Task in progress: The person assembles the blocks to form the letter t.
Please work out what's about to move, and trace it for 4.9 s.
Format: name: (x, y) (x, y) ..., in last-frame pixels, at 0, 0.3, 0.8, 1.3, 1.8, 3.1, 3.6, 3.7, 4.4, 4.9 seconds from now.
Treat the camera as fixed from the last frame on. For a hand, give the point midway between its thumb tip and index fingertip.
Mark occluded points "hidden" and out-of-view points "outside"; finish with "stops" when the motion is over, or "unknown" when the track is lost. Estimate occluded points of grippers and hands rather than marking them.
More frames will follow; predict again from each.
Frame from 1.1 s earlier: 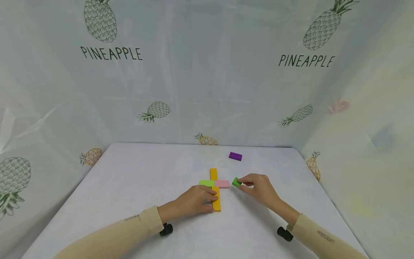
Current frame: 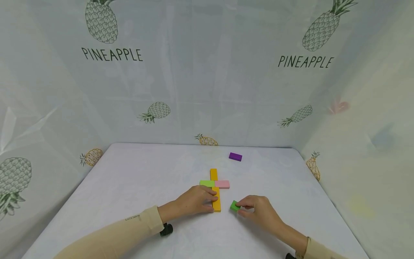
green square block: (235, 206) (233, 211) (230, 215) (228, 217) (225, 218) (222, 218) stops
right hand: (238, 212) (236, 217) (232, 221) (230, 225) (227, 225) (223, 224) (223, 225) (223, 225) (223, 224) (229, 207)

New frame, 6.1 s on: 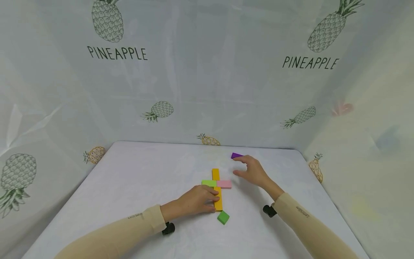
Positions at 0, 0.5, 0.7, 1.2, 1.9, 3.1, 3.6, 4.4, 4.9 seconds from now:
purple rectangular block: (237, 155) (237, 155) (237, 155) (237, 155) (238, 157) (240, 161) (243, 164) (244, 169) (247, 175)
right hand: (235, 168) (239, 163) (240, 161) (239, 159) (240, 158) (244, 162) (246, 165) (247, 171) (250, 177)

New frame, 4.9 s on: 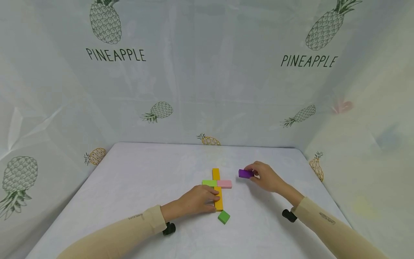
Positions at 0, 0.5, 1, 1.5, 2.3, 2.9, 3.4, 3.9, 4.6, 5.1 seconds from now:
purple rectangular block: (246, 174) (248, 181) (249, 189) (248, 195) (247, 209) (244, 214) (242, 218) (240, 220) stops
right hand: (250, 177) (252, 184) (254, 192) (253, 199) (250, 212) (247, 218) (245, 222) (243, 225) stops

